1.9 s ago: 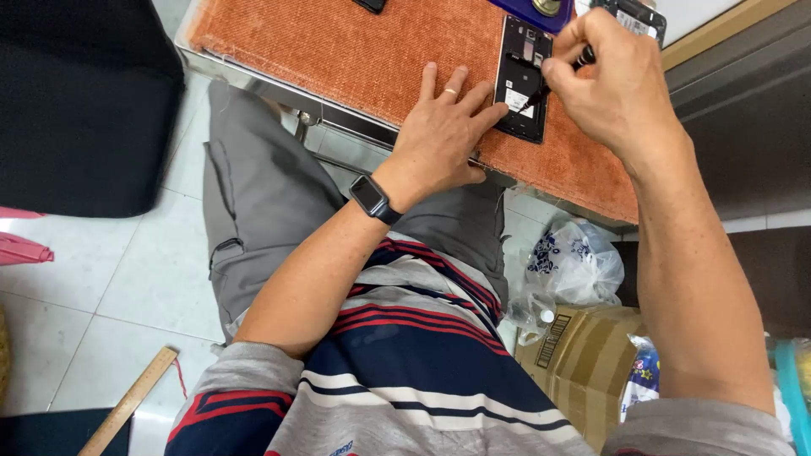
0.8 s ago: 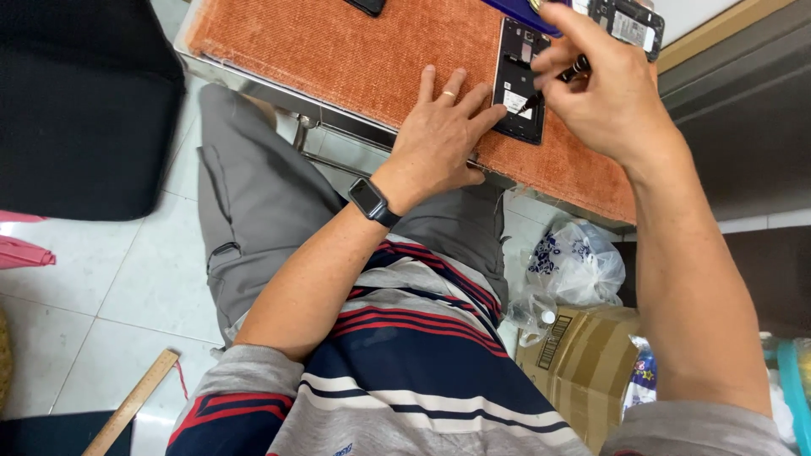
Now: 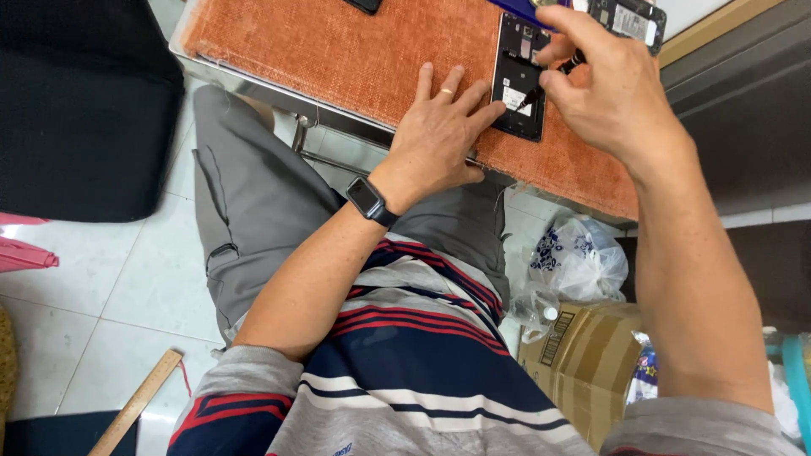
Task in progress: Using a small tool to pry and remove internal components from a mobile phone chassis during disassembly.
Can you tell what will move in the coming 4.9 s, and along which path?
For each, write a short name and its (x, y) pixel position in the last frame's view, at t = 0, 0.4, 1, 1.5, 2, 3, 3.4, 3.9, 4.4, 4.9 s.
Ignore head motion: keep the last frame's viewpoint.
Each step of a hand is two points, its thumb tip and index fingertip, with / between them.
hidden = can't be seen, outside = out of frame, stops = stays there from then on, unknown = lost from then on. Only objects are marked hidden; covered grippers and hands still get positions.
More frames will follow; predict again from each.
left hand: (484, 179)/(503, 104) (484, 179)/(504, 103) (484, 180)/(503, 103) (483, 180)/(503, 105) (485, 180)/(504, 104) (484, 180)/(504, 103) (483, 180)/(503, 104) (496, 168)/(506, 99) (516, 147)/(506, 90) (522, 133)/(507, 63)
right hand: (550, 76)/(538, 15) (550, 78)/(538, 19) (550, 65)/(541, 30) (554, 78)/(536, 25) (543, 65)/(539, 34) (548, 70)/(545, 34) (545, 74)/(545, 39) (558, 76)/(534, 42) (532, 85)/(575, 90) (541, 57)/(533, 45)

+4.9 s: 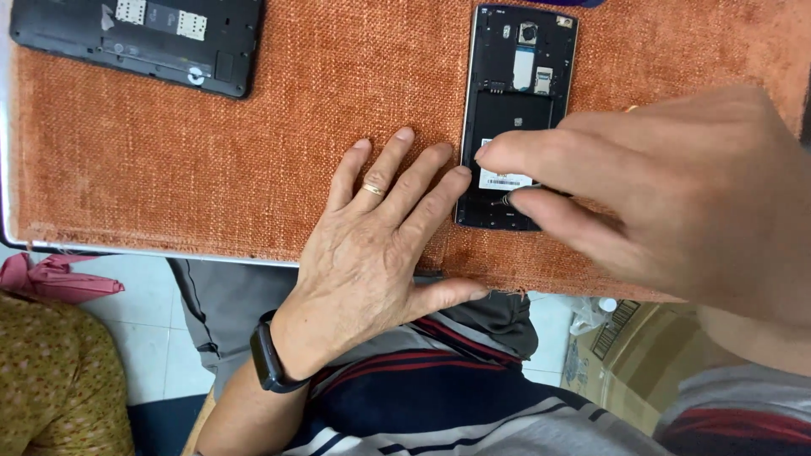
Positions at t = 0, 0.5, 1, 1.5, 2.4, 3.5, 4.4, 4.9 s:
black precision screwdriver: (522, 198) (548, 214) (502, 210) (526, 208) (527, 208) (531, 212) (501, 204) (534, 200)
right hand: (514, 179)/(495, 163) (521, 229)/(583, 264) (573, 215)/(513, 213) (569, 230)/(537, 198) (569, 247)/(543, 229) (550, 244)/(545, 218) (555, 240)/(522, 227) (544, 222)/(547, 199)

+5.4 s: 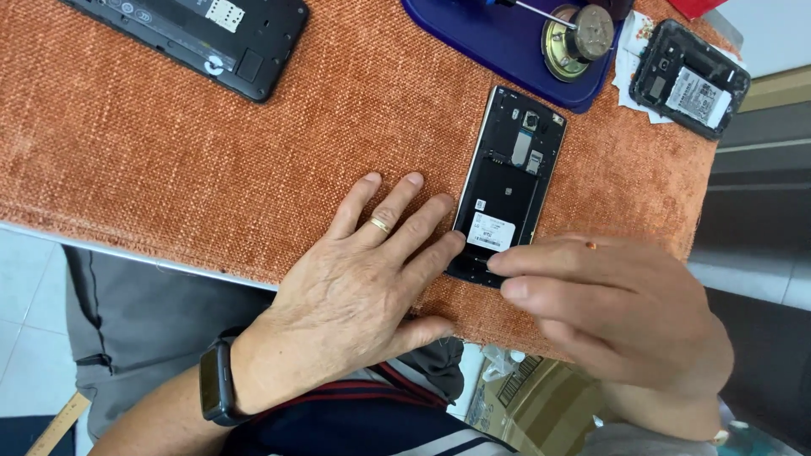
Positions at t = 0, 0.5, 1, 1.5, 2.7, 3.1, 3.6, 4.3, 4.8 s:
black precision screwdriver: (494, 267) (535, 270) (496, 272) (518, 268) (538, 274) (549, 271) (530, 273) (546, 273) (547, 273)
right hand: (542, 313)/(513, 293) (523, 261)/(522, 260) (525, 313)/(507, 292) (520, 280)/(521, 264) (527, 296)/(519, 265) (536, 280)/(528, 273) (538, 310)/(554, 310) (535, 291)/(524, 267) (536, 285)/(543, 222)

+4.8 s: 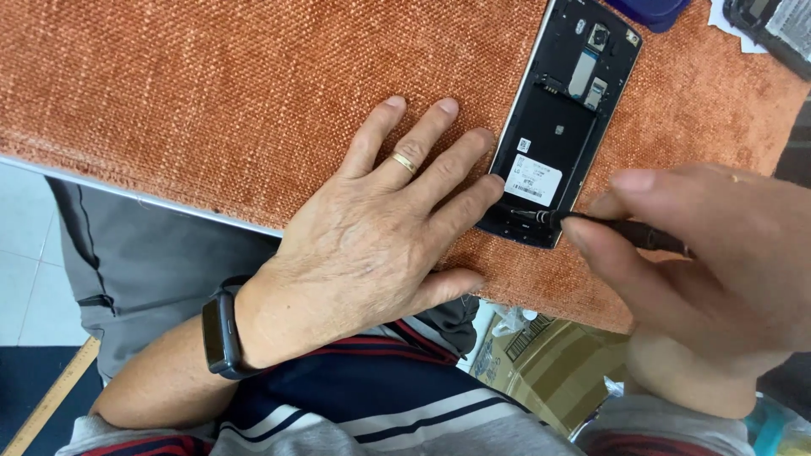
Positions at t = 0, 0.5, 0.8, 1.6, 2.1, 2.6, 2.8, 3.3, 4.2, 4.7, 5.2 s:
black precision screwdriver: (606, 228) (560, 230) (561, 230) (573, 222) (590, 229) (568, 228) (576, 226) (604, 225) (663, 213) (638, 209) (643, 197)
left hand: (491, 289)/(497, 180) (494, 292)/(498, 180) (494, 291)/(494, 180) (495, 286)/(496, 180) (492, 287)/(496, 180) (491, 290)/(496, 181) (495, 289)/(498, 181) (499, 286)/(500, 184) (511, 225)/(523, 172) (526, 197)/(525, 187) (507, 177)/(511, 167)
right hand: (585, 242)/(614, 161) (596, 267)/(586, 249) (598, 266)/(580, 244) (584, 242)/(606, 293) (571, 249)/(566, 227) (597, 262)/(560, 210) (606, 255)/(571, 207) (597, 245)/(580, 185) (654, 217)/(727, 153) (621, 218)/(614, 170) (641, 194)/(660, 116)

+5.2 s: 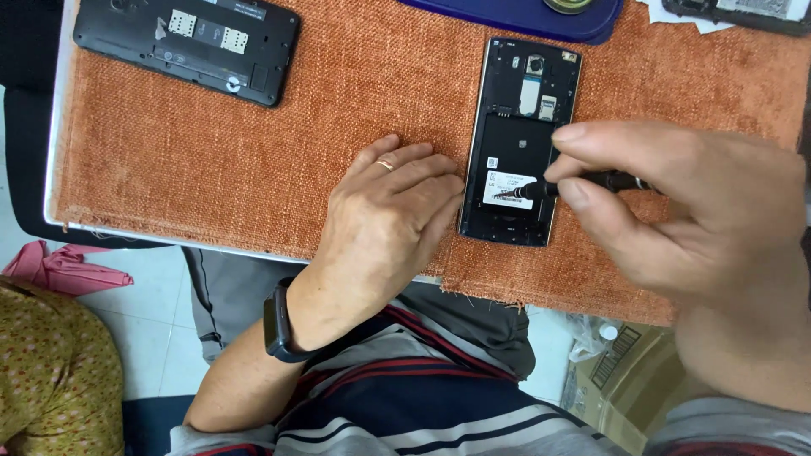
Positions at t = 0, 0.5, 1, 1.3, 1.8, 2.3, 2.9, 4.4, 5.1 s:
black precision screwdriver: (577, 186) (544, 184) (556, 182) (581, 168) (584, 168) (585, 193) hidden (673, 140) (517, 218)
left hand: (465, 192)/(466, 184) (463, 195)/(462, 185) (470, 214)/(471, 187) (485, 207)/(473, 177) (494, 196)/(473, 171) (444, 161)/(447, 152) outside (455, 121)/(434, 112) (445, 213)/(444, 191)
right hand: (576, 184)/(567, 120) (521, 177)/(517, 145) (549, 176)/(540, 129) (584, 163)/(605, 99) (586, 166)/(618, 100) (569, 196)/(538, 186) (518, 245)/(506, 229) (665, 103)/(690, 47) (558, 200)/(537, 181)

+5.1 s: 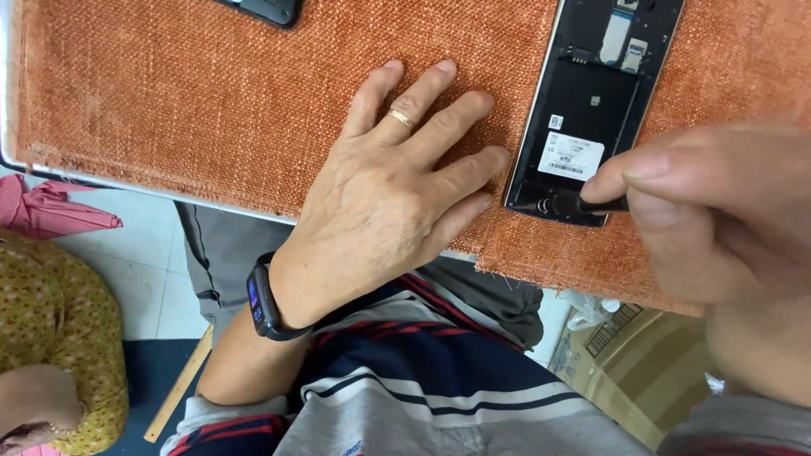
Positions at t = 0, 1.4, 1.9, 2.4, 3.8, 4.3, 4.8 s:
black precision screwdriver: (593, 203) hidden (586, 230) (590, 218) hidden (564, 205) (561, 244)
left hand: (497, 189)/(500, 161) (484, 186)/(518, 178) (491, 198)/(519, 201) (477, 192)/(512, 191) (472, 192)/(519, 190) (475, 193)/(517, 190) (475, 205)/(510, 203)
right hand: (652, 185)/(632, 159) (564, 206)/(551, 206) (562, 217)/(505, 178) (627, 184)/(636, 226) unknown

